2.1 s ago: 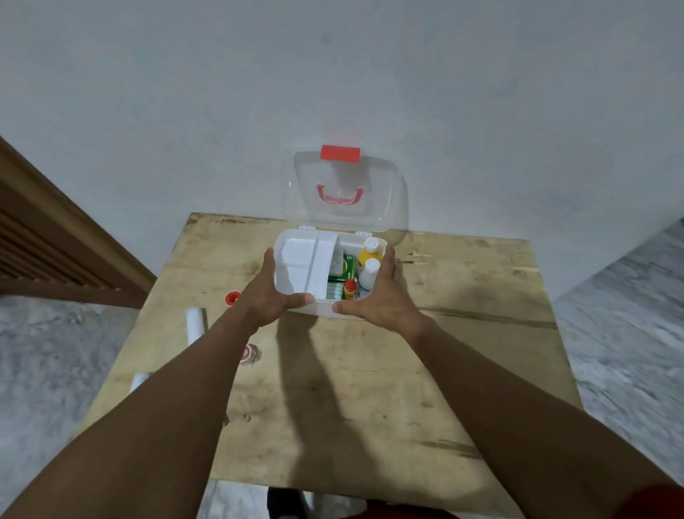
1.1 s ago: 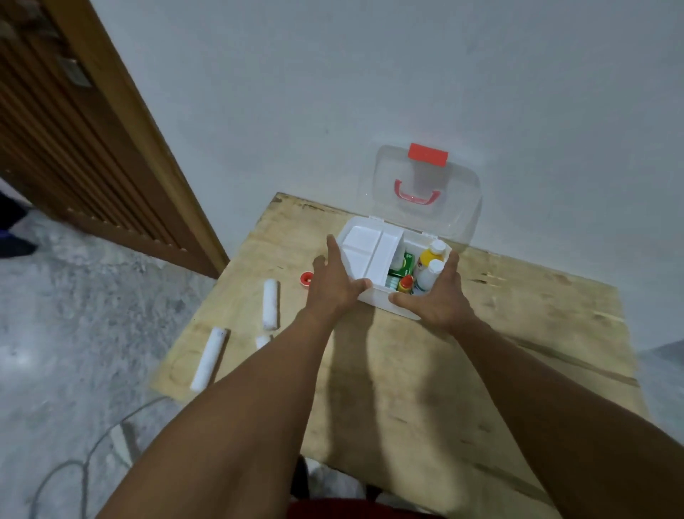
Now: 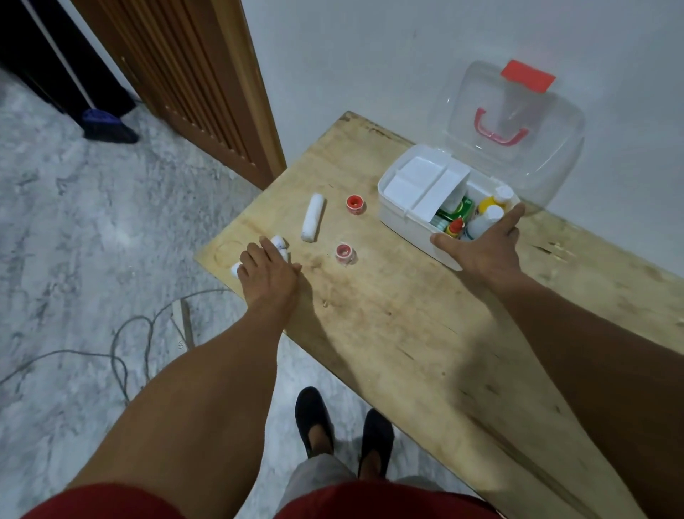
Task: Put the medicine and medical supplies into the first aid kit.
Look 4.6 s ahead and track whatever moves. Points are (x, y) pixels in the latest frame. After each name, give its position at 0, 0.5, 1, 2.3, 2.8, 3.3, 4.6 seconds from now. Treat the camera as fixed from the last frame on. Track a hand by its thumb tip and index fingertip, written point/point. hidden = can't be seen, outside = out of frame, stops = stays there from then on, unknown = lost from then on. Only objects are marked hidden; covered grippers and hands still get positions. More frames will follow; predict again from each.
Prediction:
plastic first aid kit with red handle: (444, 205) (445, 206) (449, 199) (448, 191) (449, 190) (445, 192) (448, 204)
pair of white bandage rolls: (267, 255) (302, 248) (435, 141) (478, 226) (479, 235) (481, 234) (473, 234)
left hand: (297, 263)/(259, 239) (310, 258)/(302, 249) (436, 151)/(424, 161) (476, 235)/(482, 227) (478, 238)/(475, 239) (491, 231)/(474, 236) (319, 253)/(318, 242)
right hand: (432, 236)/(520, 203) (432, 236)/(523, 203) (430, 233)/(526, 200) (453, 256)/(516, 192) (454, 255)/(521, 191) (449, 253)/(515, 191) (441, 238)/(517, 194)

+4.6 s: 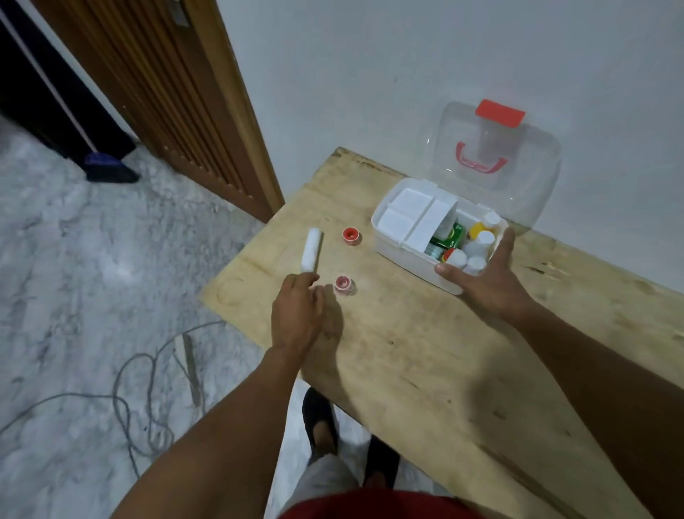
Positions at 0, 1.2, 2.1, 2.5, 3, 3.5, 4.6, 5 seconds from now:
white bandage roll: (311, 249) (365, 181) (428, 214) (424, 222) stops
red and white tape roll: (351, 235) (351, 235) (351, 235) (351, 235) (351, 235) (351, 235) (388, 172) (411, 193)
left hand: (318, 287)/(316, 276) (367, 191)/(364, 183) (437, 228)/(432, 201) (439, 222)/(430, 186) (321, 243)/(313, 232) (372, 276)/(335, 249) (390, 177)/(395, 159) (414, 194)/(416, 183)

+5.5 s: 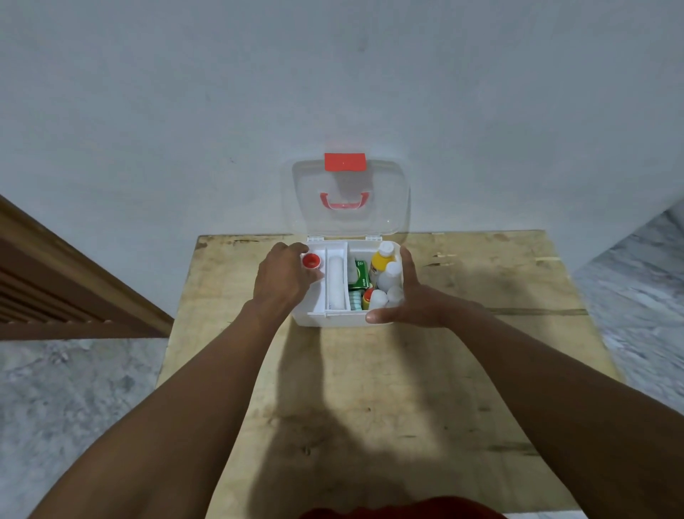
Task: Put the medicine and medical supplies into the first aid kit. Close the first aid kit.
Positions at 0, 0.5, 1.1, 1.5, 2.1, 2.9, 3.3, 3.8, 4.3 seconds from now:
pale red and white tape roll: hidden (294, 281) (307, 288) stops
left hand: (321, 267)/(305, 246) (313, 286)/(281, 242) (339, 310)/(286, 255) (338, 309)/(300, 268) (335, 309)/(300, 268) (336, 309)/(293, 273) (341, 320)/(295, 279) (331, 327)/(286, 270) (339, 317)/(296, 264)
right hand: (371, 319)/(403, 245) (372, 319)/(368, 257) (369, 320)/(376, 248) (404, 274)/(402, 244) (371, 166)/(359, 155) (353, 268)/(359, 270) (362, 302)/(354, 298) (354, 349)/(361, 317) (367, 317)/(387, 280)

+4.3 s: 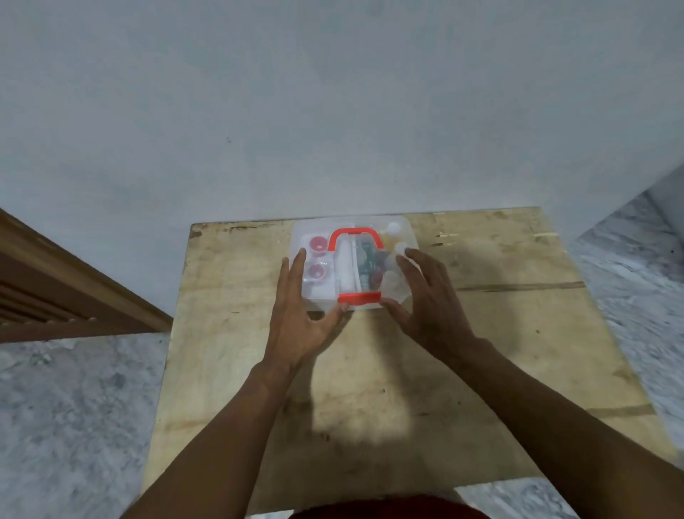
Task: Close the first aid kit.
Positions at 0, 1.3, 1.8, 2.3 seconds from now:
plastic first aid kit with red handle: (354, 264) (355, 272) (350, 237) (348, 230)
left hand: (355, 301)/(305, 250) (352, 299)/(299, 261) (349, 262)/(300, 225) (345, 257)/(299, 211)
right hand: (380, 300)/(398, 262) (365, 297)/(402, 258) (360, 258)/(392, 219) (355, 256)/(383, 214)

